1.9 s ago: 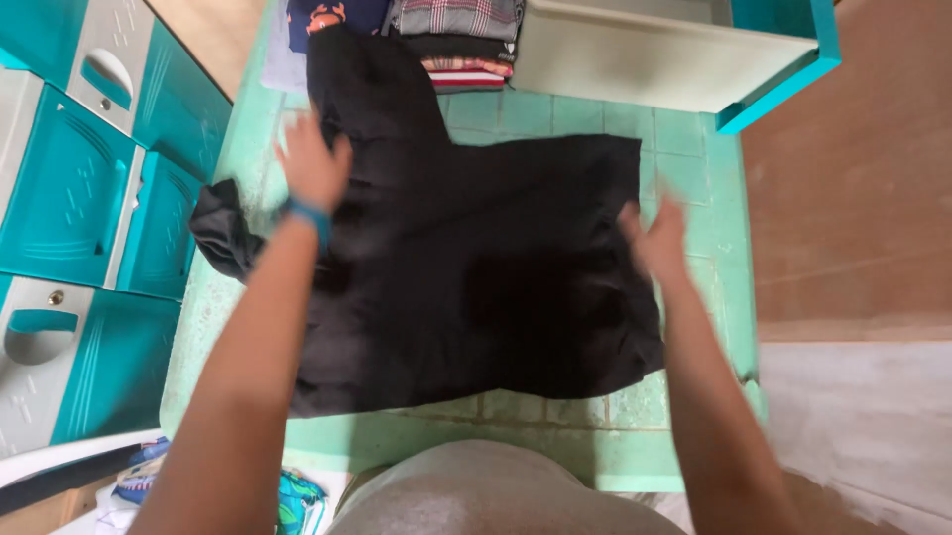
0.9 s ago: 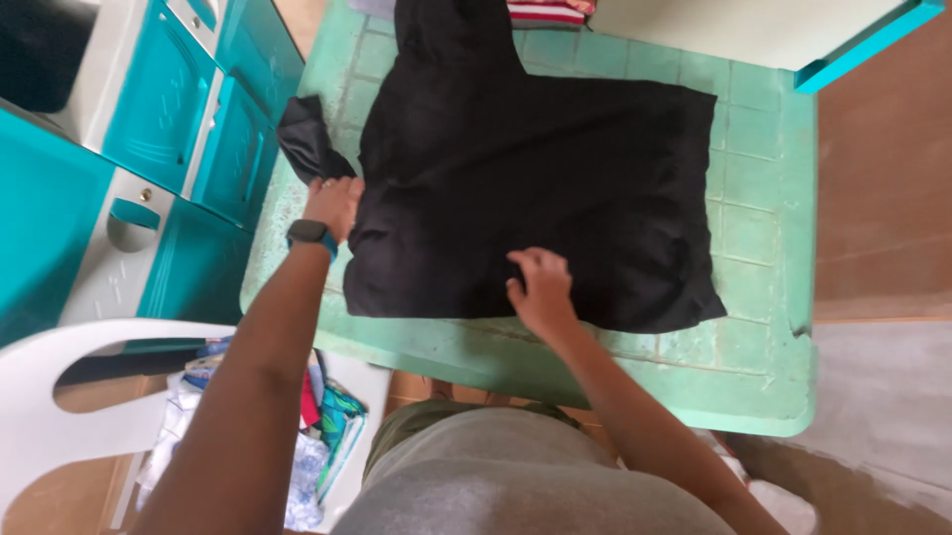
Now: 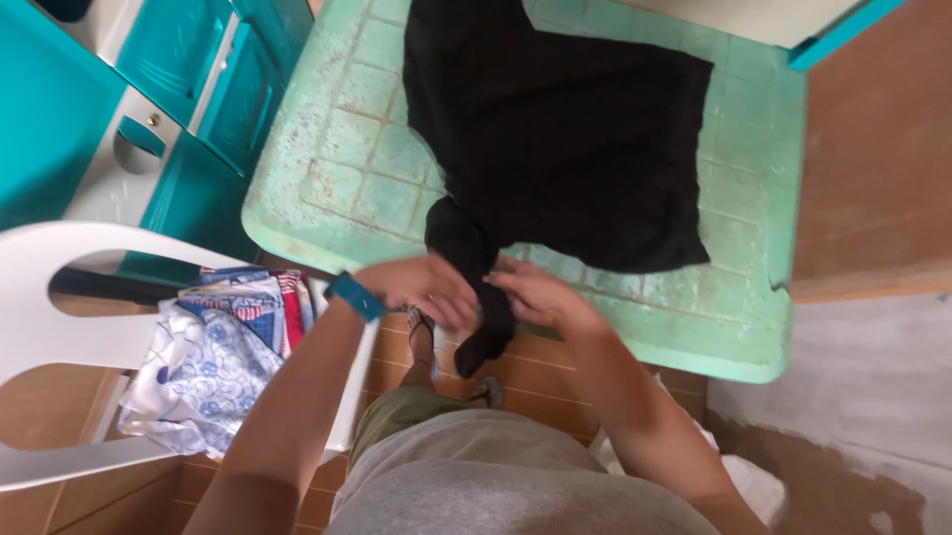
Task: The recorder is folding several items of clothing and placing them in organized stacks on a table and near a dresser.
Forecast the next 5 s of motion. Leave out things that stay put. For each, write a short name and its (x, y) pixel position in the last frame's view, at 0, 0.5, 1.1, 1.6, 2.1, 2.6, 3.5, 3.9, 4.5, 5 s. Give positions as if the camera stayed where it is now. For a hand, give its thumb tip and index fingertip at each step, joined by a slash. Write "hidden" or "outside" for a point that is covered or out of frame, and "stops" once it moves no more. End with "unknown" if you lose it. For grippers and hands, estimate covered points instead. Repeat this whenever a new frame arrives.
black Puma sweatshirt: (553, 149) (533, 166) (531, 183) (514, 206) (527, 205) (535, 169) (522, 184) (518, 188) (516, 191) (519, 182)
left hand: (459, 295)/(470, 304) (341, 196)/(330, 175) (351, 210)/(329, 173) (375, 134)/(362, 107) (423, 67)/(396, 40) (421, 28)/(395, 3) (418, 75)/(410, 70) (418, 87)/(402, 93) (424, 97)/(406, 88) (398, 134)/(416, 126)
right hand: (491, 280)/(490, 265) (636, 309)/(605, 279) (666, 274)/(696, 271) (657, 254)/(684, 239) (675, 151)/(684, 148) (691, 105)/(708, 96) (687, 158)/(692, 161) (664, 173)/(698, 159) (599, 87)/(602, 86) (491, 60)/(489, 63)

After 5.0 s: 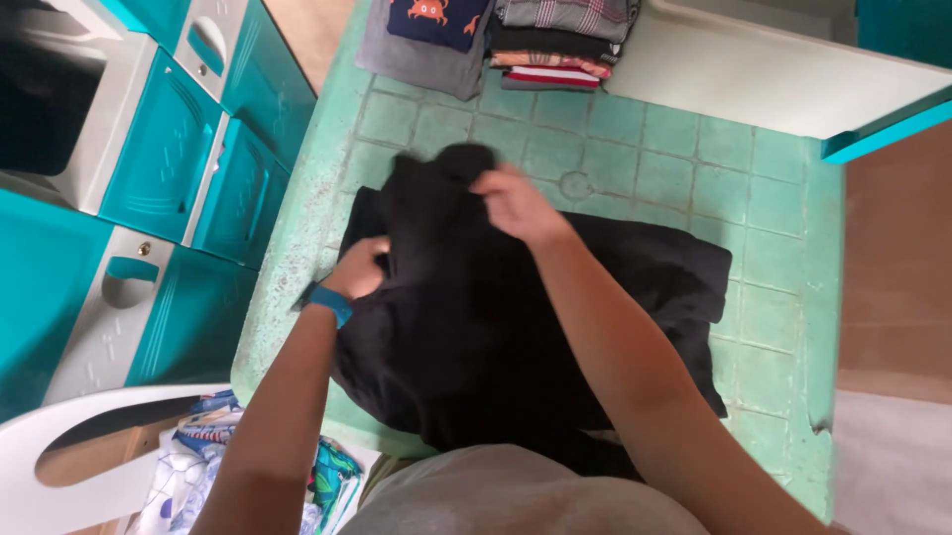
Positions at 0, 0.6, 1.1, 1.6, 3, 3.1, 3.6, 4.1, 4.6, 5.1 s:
left hand: (377, 272)/(396, 262) (393, 280)/(403, 241) (374, 205)/(332, 194) (325, 210)/(307, 209) (483, 240)/(469, 218) (467, 247)/(442, 215) (431, 241)/(415, 232) (408, 243)/(390, 229) (415, 218)/(396, 190) (431, 249)/(427, 212)
right hand: (480, 182)/(478, 181) (489, 211)/(511, 195) (718, 276)/(707, 272) (725, 306)/(726, 298) (515, 250)/(511, 228) (514, 251)/(513, 224) (543, 244)/(550, 240) (658, 293)/(678, 268) (713, 261)/(733, 252) (616, 275)/(632, 244)

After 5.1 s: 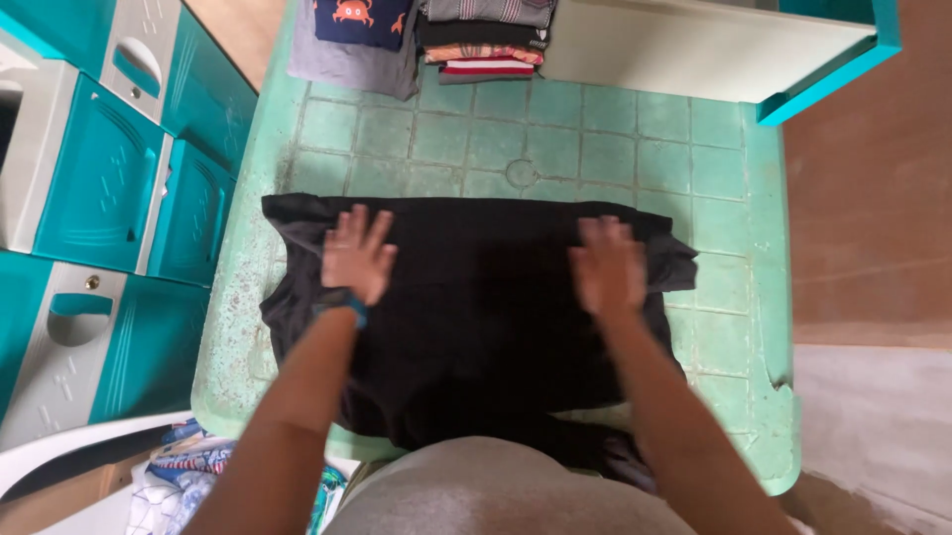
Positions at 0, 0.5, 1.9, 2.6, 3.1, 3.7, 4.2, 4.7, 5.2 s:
black Puma sweatshirt: (479, 312) (485, 313) (499, 333) (490, 318) (491, 328) (488, 321) (488, 338) (483, 339) (481, 322)
left hand: (391, 245)/(383, 209) (395, 343)/(405, 316) (362, 364)/(365, 341) (332, 308)/(338, 290) (335, 306)/(345, 291) (305, 307)/(321, 293) (290, 317)/(311, 308) (407, 324)/(417, 301) (353, 297)/(336, 265)
right hand: (576, 251)/(588, 219) (572, 337)/(582, 305) (696, 346)/(691, 330) (620, 357)/(617, 330) (696, 351)/(643, 341) (676, 332)/(680, 332) (704, 354)/(709, 323) (553, 344)/(553, 321) (593, 323)/(612, 294)

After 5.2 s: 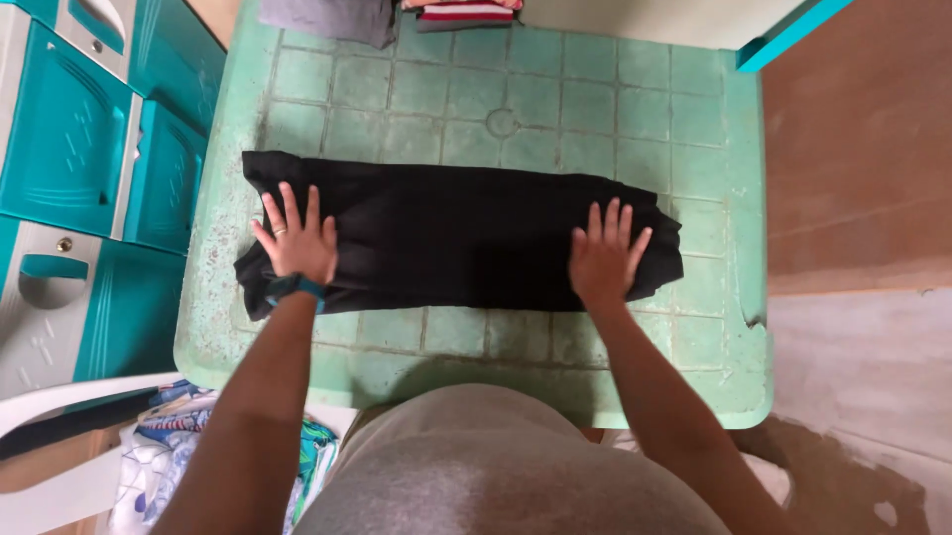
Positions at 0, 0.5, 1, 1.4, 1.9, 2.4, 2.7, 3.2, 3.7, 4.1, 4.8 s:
black Puma sweatshirt: (461, 238) (462, 240) (462, 241) (434, 243) (409, 250) (400, 243) (396, 251) (398, 247) (397, 247) (393, 247) (348, 224)
left hand: (331, 218)/(312, 185) (322, 235)/(308, 203) (409, 208)/(411, 194) (475, 213)/(505, 224) (479, 250)/(460, 213) (457, 246)/(414, 194) (427, 244)/(400, 190) (474, 239)/(449, 201) (435, 231)/(408, 203) (466, 248)/(454, 211) (306, 219)/(311, 211)
right hand: (572, 233)/(589, 204) (595, 240)/(606, 210) (655, 231)/(648, 245) (570, 203)/(590, 198) (534, 232)/(521, 228) (476, 285)/(469, 250) (497, 256)/(490, 229) (482, 251)/(487, 216) (526, 239)/(544, 225) (494, 248)/(513, 238) (379, 283)/(360, 259)

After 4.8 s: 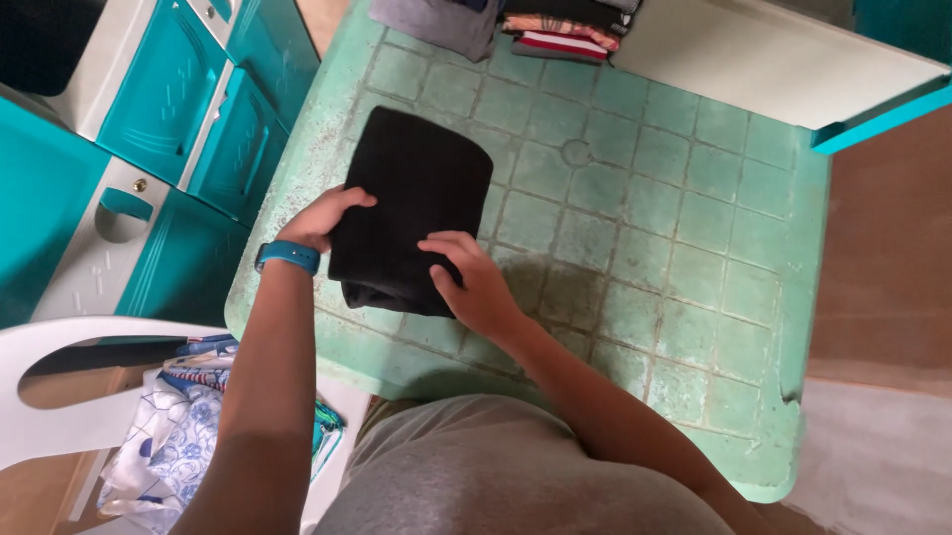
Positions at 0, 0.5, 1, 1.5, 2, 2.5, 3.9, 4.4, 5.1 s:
black Puma sweatshirt: (411, 211) (396, 222) (400, 215) (408, 221) (400, 221) (397, 221) (436, 275) (483, 203) outside
left hand: (371, 200)/(373, 192) (441, 230)/(407, 182) (450, 276)/(396, 195) (362, 196)/(338, 164) (368, 193)/(331, 167) (276, 211)/(268, 214) (348, 225)/(346, 248) (449, 209)/(443, 174) outside
right hand: (433, 272)/(420, 246) (419, 153)/(420, 109) (487, 179)/(512, 145) (456, 289)/(476, 243) (456, 285)/(472, 245) (447, 216)/(467, 218) (513, 246)/(528, 241) (540, 204)/(537, 206) outside

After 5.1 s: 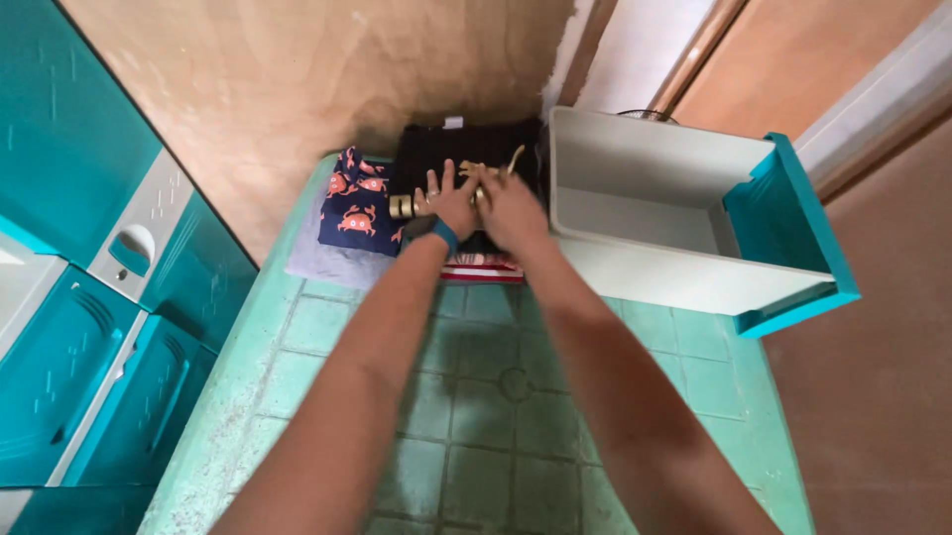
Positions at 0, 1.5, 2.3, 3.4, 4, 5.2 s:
black Puma sweatshirt: (466, 168) hidden hidden (454, 286) (454, 286) hidden
left hand: (486, 209)/(479, 167) outside outside outside outside outside/(282, 514)
right hand: (480, 198)/(484, 164) outside outside outside (474, 519)/(501, 473) (669, 522)/(690, 489)

